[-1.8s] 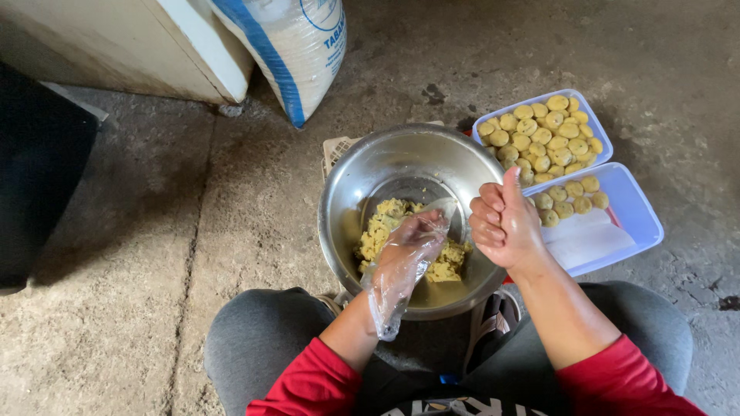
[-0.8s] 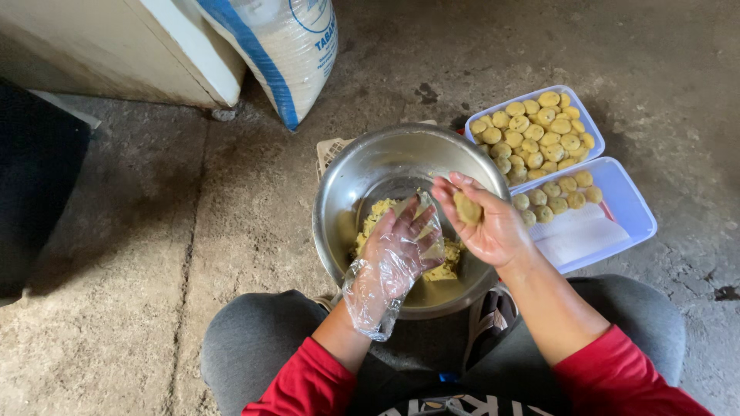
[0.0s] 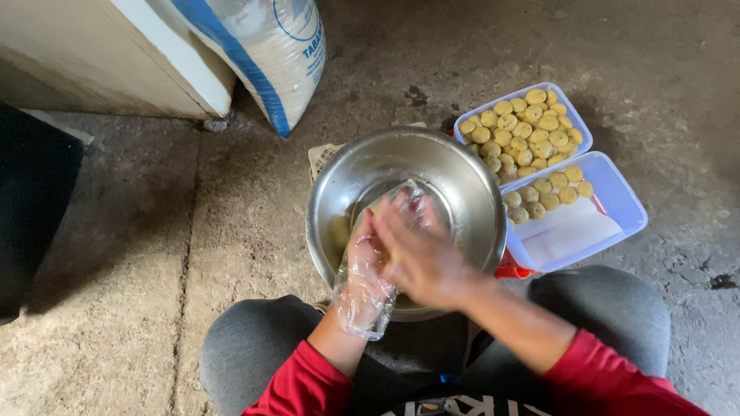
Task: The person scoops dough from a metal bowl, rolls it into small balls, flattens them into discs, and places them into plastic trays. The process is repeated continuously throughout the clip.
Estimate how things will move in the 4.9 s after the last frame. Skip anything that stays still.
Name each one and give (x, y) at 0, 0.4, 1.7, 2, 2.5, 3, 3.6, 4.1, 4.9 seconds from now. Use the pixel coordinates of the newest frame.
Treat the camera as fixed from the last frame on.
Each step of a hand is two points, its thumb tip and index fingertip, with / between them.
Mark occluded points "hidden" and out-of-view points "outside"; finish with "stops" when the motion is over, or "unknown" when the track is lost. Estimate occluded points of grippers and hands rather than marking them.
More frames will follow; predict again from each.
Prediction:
small yellow dough piece: hidden hidden (400, 243) (531, 220) hidden hidden hidden hidden hidden
small yellow dough piece: hidden hidden hidden hidden hidden hidden (392, 254) (398, 235) (447, 217)
left hand: (375, 217)/(407, 206) (369, 252)/(397, 200) (353, 208)/(374, 194) (382, 211)/(403, 199) (378, 214)/(398, 199) (335, 226)/(357, 213) (374, 254)/(380, 239) (389, 232)/(386, 225) (390, 236)/(387, 203)
right hand: (377, 269)/(372, 211) (377, 284)/(350, 247) (401, 247)/(396, 227) (515, 202)/(523, 195) (519, 207)/(534, 201) (399, 259)/(402, 249) (393, 253)/(389, 248) (405, 243)/(399, 227) (458, 190)/(439, 207)

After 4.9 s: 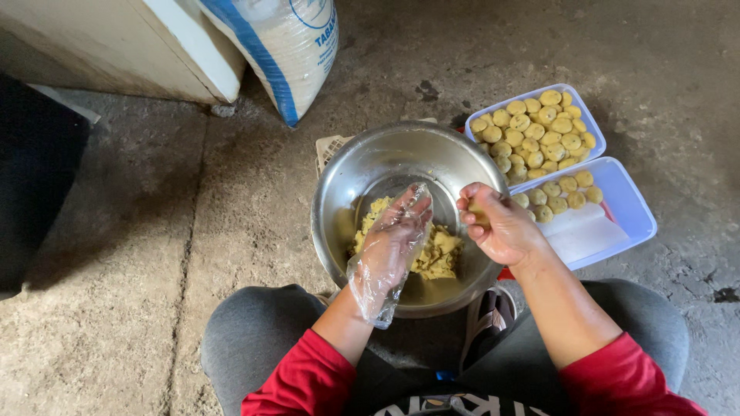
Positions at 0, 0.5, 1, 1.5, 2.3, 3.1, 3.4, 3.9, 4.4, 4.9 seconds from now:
small yellow dough piece: (476, 209) (472, 213) hidden hidden hidden (416, 254) (402, 252) (545, 210) (532, 236) (532, 236)
left hand: (413, 226)/(411, 190) (386, 207)/(409, 188) (394, 209)/(424, 198) (396, 224)/(430, 208) (389, 291)/(401, 232) (367, 212)/(411, 195) (343, 212)/(384, 187) (385, 209)/(410, 191) (389, 199)/(414, 181) (395, 220)/(393, 197)
right hand: (492, 181)/(468, 197) (489, 180)/(462, 196) (510, 176)/(491, 217) (390, 242)/(396, 190) (390, 292)/(373, 234) (449, 248)/(419, 207) (379, 269)/(384, 246) (532, 193)/(539, 186) (533, 202)/(552, 190) (432, 227)/(429, 223)

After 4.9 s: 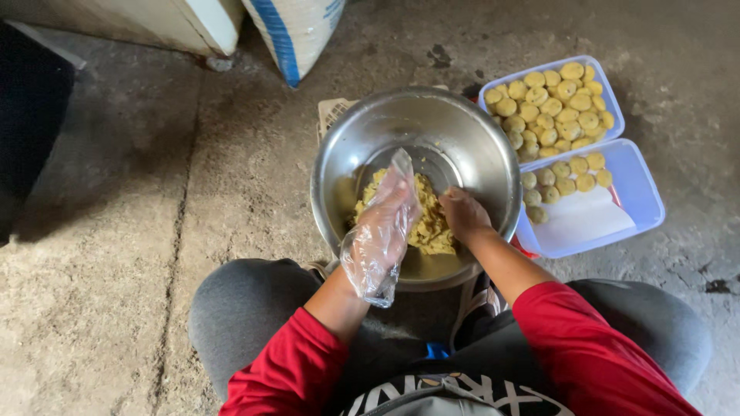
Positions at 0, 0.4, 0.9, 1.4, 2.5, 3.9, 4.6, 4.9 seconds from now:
small yellow dough piece: hidden (437, 195) (422, 213) (432, 203) hidden hidden hidden hidden
left hand: (400, 187)/(399, 163) (401, 204)/(403, 190) (407, 211)/(410, 207) (410, 201)/(409, 193) (427, 205)/(431, 185) (417, 205)/(418, 174) (394, 188)/(443, 179) (396, 177)/(473, 178)
right hand: (437, 199)/(434, 194) (425, 195)/(419, 187) (412, 229)/(409, 204) (425, 213)/(422, 192) (525, 143)/(500, 180) (513, 133)/(495, 179) (419, 210)/(408, 191) (408, 201)/(406, 155)

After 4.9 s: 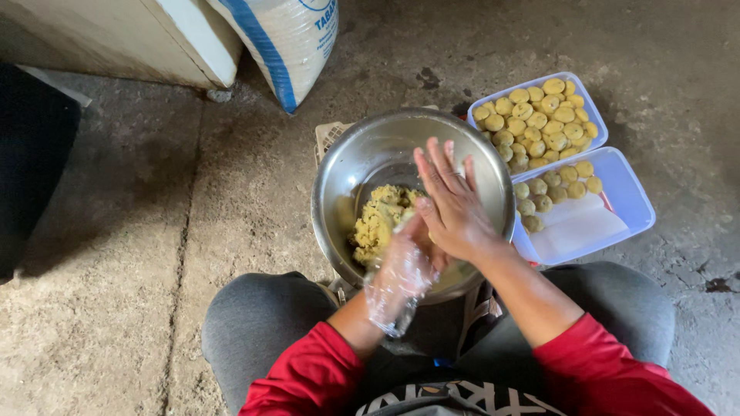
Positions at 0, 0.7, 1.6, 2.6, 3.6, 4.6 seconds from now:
small yellow dough piece: hidden hidden (487, 185) (547, 217) stops
small yellow dough piece: hidden hidden hidden hidden (410, 217) (457, 201)
left hand: (401, 188)/(470, 185) (406, 220)/(404, 183) (387, 195)/(409, 185) (373, 181)/(395, 170) (396, 213)/(403, 200) (407, 211)/(407, 190)
right hand: (413, 210)/(407, 168) (378, 269)/(365, 219) (484, 183)/(488, 169) (470, 215)/(443, 198) (402, 236)/(414, 210) (455, 184)/(440, 183)

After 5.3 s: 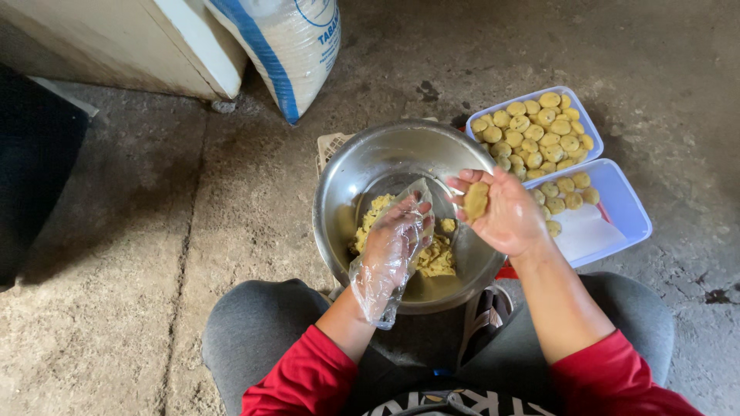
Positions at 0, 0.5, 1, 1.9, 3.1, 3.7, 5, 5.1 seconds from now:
small yellow dough piece: (475, 200) hidden hidden hidden (402, 254) (569, 215) (562, 218) (562, 218)
left hand: (413, 217)/(418, 197) (404, 209)/(417, 195) (405, 209)/(434, 205) (362, 266)/(353, 212) (371, 199)/(402, 175) (387, 188)/(408, 176) (400, 225)/(398, 227) (401, 237)/(403, 225)
right hand: (499, 172)/(472, 183) (513, 156)/(503, 199) (504, 181)/(487, 219) (396, 258)/(386, 213) (398, 262)/(397, 239) (561, 190)/(581, 183) (427, 220)/(427, 221) (428, 211)/(414, 209)

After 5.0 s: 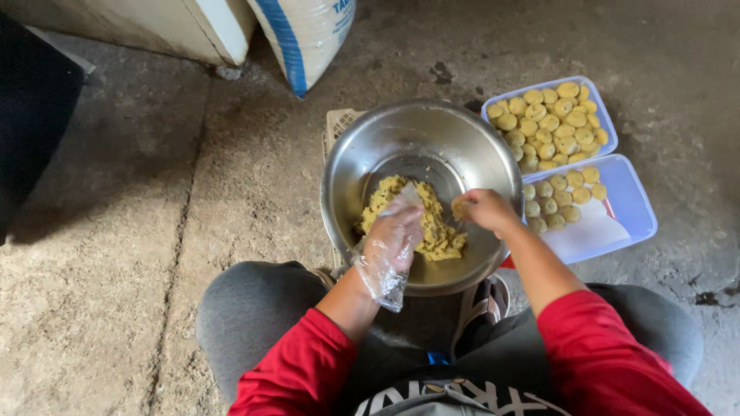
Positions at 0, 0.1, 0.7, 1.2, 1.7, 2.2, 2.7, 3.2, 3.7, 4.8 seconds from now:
small yellow dough piece: (461, 209) (458, 201) (435, 202) (482, 167) (494, 175) (517, 157) (517, 166) hidden hidden (435, 210)
left hand: (422, 201)/(417, 204) (422, 214)/(423, 202) (421, 194)/(423, 193) (420, 195)/(428, 180) (414, 196)/(415, 174) (446, 194)/(439, 173) (431, 165)/(440, 153) (415, 171)/(455, 171) (419, 210)/(451, 174) (407, 162)/(451, 147)
right hand: (448, 199)/(447, 201) (453, 188)/(438, 186) (437, 210)/(425, 182) (492, 138)/(474, 144) (525, 130)/(494, 166) (528, 140)/(509, 130) (548, 134)/(521, 155) (437, 195)/(431, 187) (411, 235)/(390, 195) (458, 192)/(448, 172)

